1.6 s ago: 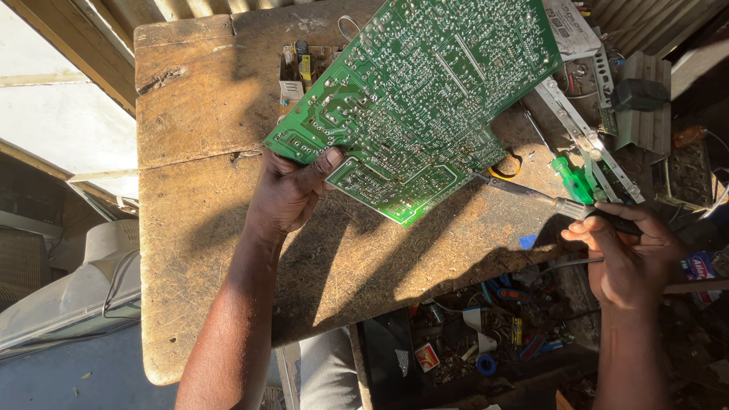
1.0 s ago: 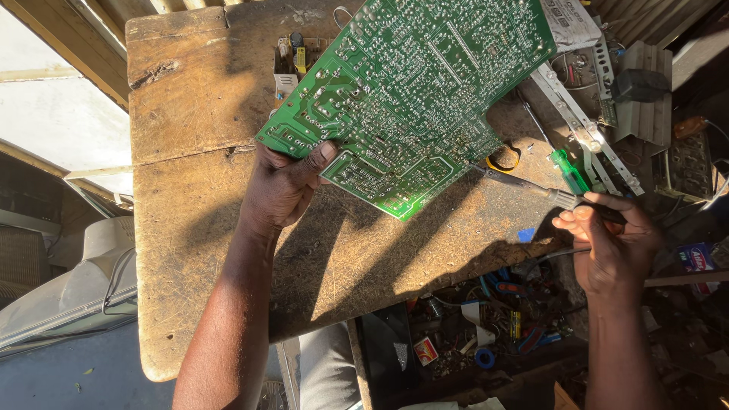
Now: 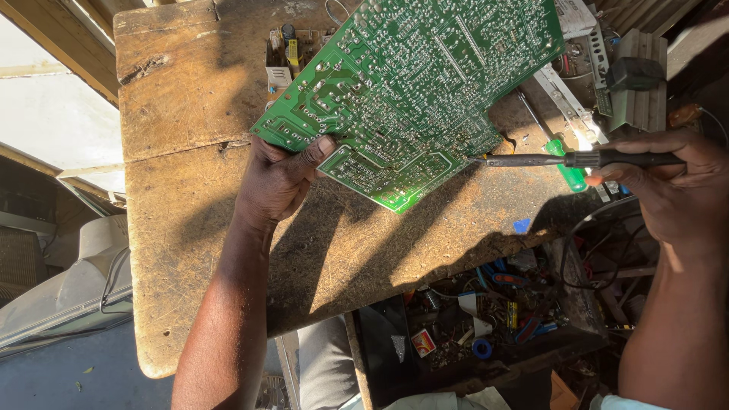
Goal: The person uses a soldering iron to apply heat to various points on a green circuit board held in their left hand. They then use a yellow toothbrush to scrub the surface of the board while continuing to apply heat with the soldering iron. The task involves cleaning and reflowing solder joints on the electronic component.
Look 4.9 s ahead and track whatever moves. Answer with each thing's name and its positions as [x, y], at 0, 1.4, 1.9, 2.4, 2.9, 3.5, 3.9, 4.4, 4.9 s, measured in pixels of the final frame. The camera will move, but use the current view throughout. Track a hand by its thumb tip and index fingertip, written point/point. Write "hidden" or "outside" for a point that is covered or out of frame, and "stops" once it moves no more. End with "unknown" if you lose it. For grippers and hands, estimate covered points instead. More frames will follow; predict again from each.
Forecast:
green circuit board: [412, 82] [414, 79] [416, 78] [422, 73] [425, 80] [431, 84] [426, 68] [419, 74] [416, 76]
soldering iron: [574, 159] [535, 209] [533, 211] [534, 212] [541, 209] [584, 222] [559, 223] [551, 210] [545, 211]
left hand: [329, 143]/[320, 98] [331, 144]/[320, 96] [332, 144]/[325, 103] [331, 146]/[324, 112] [330, 149]/[320, 113] [345, 150]/[341, 124] [333, 136]/[323, 101] stops
right hand: [616, 163]/[622, 147] [555, 230]/[561, 220] [553, 232]/[562, 224] [554, 234]/[565, 225] [562, 233]/[575, 223] [605, 255]/[616, 256] [589, 249]/[598, 244] [579, 236]/[587, 229] [572, 236]/[580, 230]

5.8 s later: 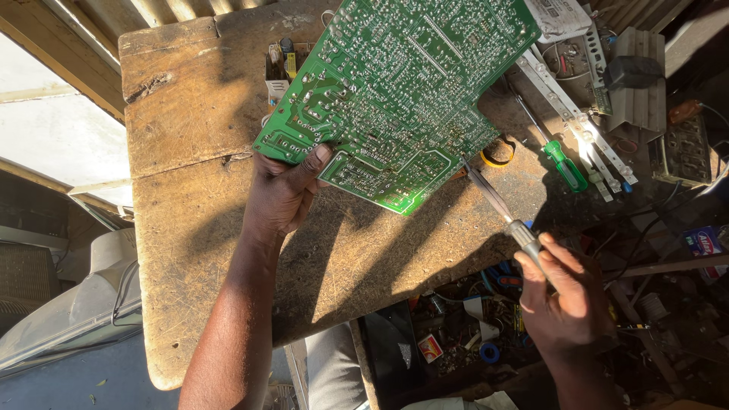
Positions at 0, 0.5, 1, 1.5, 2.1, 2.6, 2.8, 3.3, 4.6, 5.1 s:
soldering iron: [511, 223] [502, 228] [500, 227] [494, 226] [496, 225] [492, 226] [494, 224] [494, 226] stops
right hand: [524, 257]/[543, 251] [504, 260]/[518, 260] [500, 259]/[517, 260] [492, 259]/[508, 265] [494, 256]/[513, 255] [489, 257]/[507, 258] [492, 255]/[509, 255] [493, 259]/[509, 254] [487, 262]/[507, 257] [486, 259]/[505, 258]

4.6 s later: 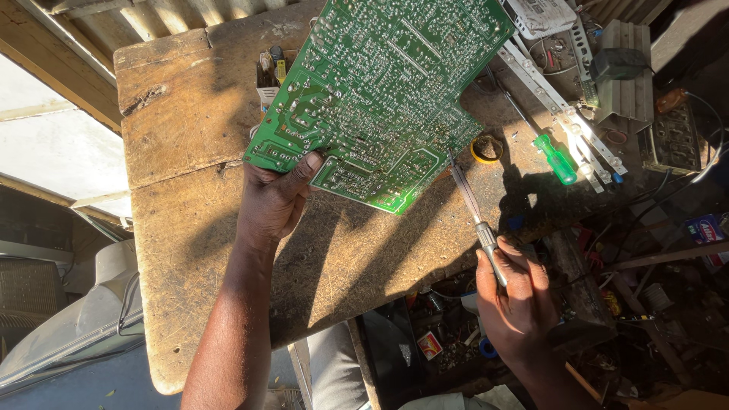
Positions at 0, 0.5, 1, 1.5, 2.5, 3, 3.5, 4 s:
green circuit board: [385, 82] [385, 85] [383, 94] [372, 93] [375, 84] stops
soldering iron: [481, 224] [479, 226] [504, 217] [547, 238] [536, 197] [528, 192] [526, 189] [521, 185]
left hand: [315, 161]/[309, 134] [317, 162]/[308, 131] [316, 170]/[302, 136] [312, 164]/[304, 142] [306, 154]/[296, 123] [308, 154]/[298, 123] stops
right hand: [479, 259]/[497, 253] [477, 256]/[495, 255] [500, 251]/[518, 257] [553, 270]/[574, 274] [572, 211]/[574, 212] [564, 206]/[563, 205] [563, 203]/[561, 200] [554, 201]/[553, 196]

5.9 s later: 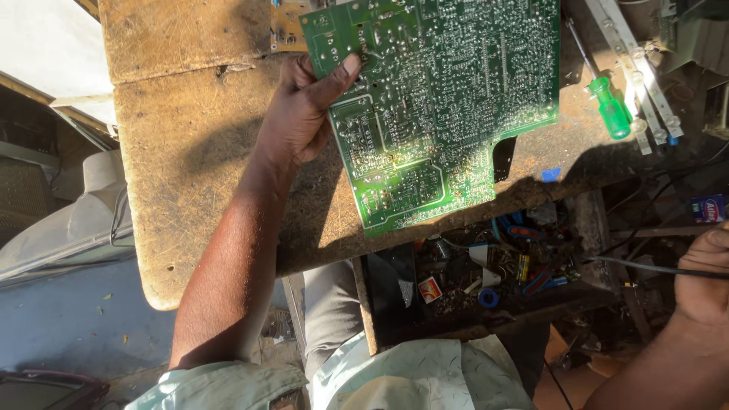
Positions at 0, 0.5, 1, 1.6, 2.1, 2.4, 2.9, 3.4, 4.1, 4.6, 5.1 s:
green circuit board: [447, 97] [439, 125] [439, 117] [440, 103] [443, 101] [446, 120] [437, 125] [431, 121] stops
soldering iron: hidden hidden hidden [623, 140] [554, 153] [564, 159] [548, 165] [559, 160] [562, 152] [558, 153] [556, 155]
left hand: [355, 68]/[362, 69] [363, 64]/[375, 66] [370, 66]/[377, 49] [369, 62]/[369, 42] [307, 58]/[333, 41] [323, 205]/[328, 186] [442, 222]/[437, 208] [440, 217]/[425, 243] [444, 221]/[443, 226] [439, 220]/[435, 216] [439, 220]/[433, 212]

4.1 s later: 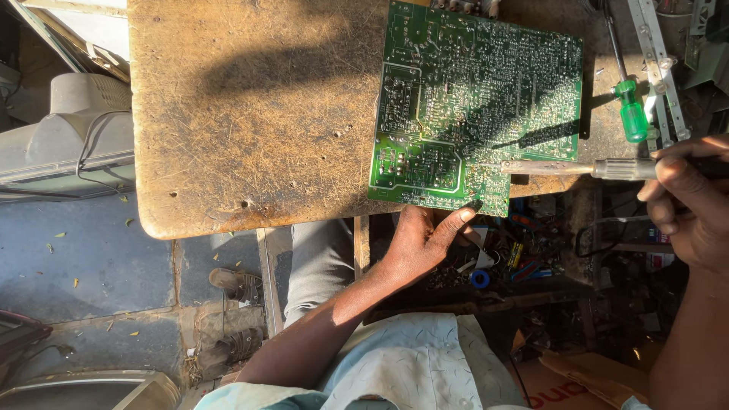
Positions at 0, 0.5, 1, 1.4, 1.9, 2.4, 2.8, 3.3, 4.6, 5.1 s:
soldering iron: [601, 169] [596, 169] [593, 171] [590, 173] [588, 182] [586, 185] [584, 185] [585, 194] [616, 194] [582, 211]
left hand: [470, 216]/[466, 222] [468, 214]/[461, 209] [469, 213]/[460, 205] [470, 213]/[460, 208] [470, 213]/[460, 210] [471, 214]/[452, 228] [470, 213]/[456, 216] [471, 215]/[454, 209] [472, 212]/[460, 205] [471, 212]/[460, 206]
right hand: [667, 163]/[661, 170] [656, 162]/[658, 170] [655, 162]/[659, 168] [652, 171]/[656, 172] [641, 187]/[647, 188] [641, 194]/[651, 182] [637, 193]/[649, 188] [634, 202]/[650, 193] [665, 210]/[656, 222] [638, 224]/[640, 228]

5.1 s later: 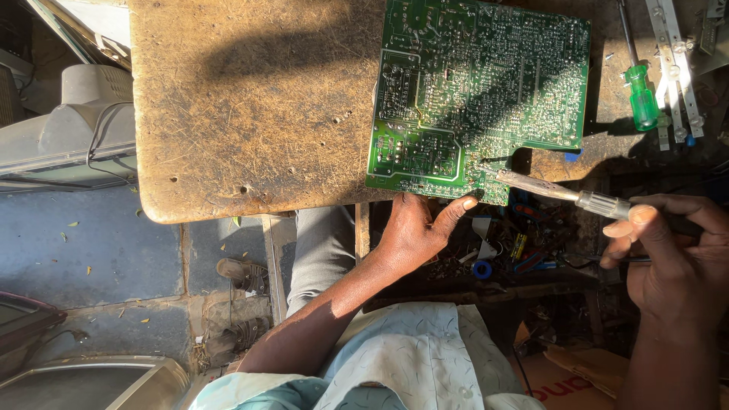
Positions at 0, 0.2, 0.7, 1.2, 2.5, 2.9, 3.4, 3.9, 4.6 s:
soldering iron: [584, 200] [577, 199] [571, 202] [571, 206] [577, 220] [709, 218] [645, 221] [566, 235] [558, 245]
left hand: [469, 202]/[458, 196] [470, 203]/[457, 201] [468, 203]/[450, 213] [470, 204]/[450, 203] [463, 195]/[464, 194] [431, 196]/[438, 210] [434, 194]/[433, 181] [435, 189]/[437, 183] [444, 191]/[444, 188]
right hand: [641, 212]/[644, 216] [635, 216]/[642, 217] [616, 221]/[628, 220] [614, 224]/[626, 216] [629, 237]/[628, 246] outside [691, 255]/[687, 248] [614, 250]/[612, 256] [599, 261]/[599, 264]

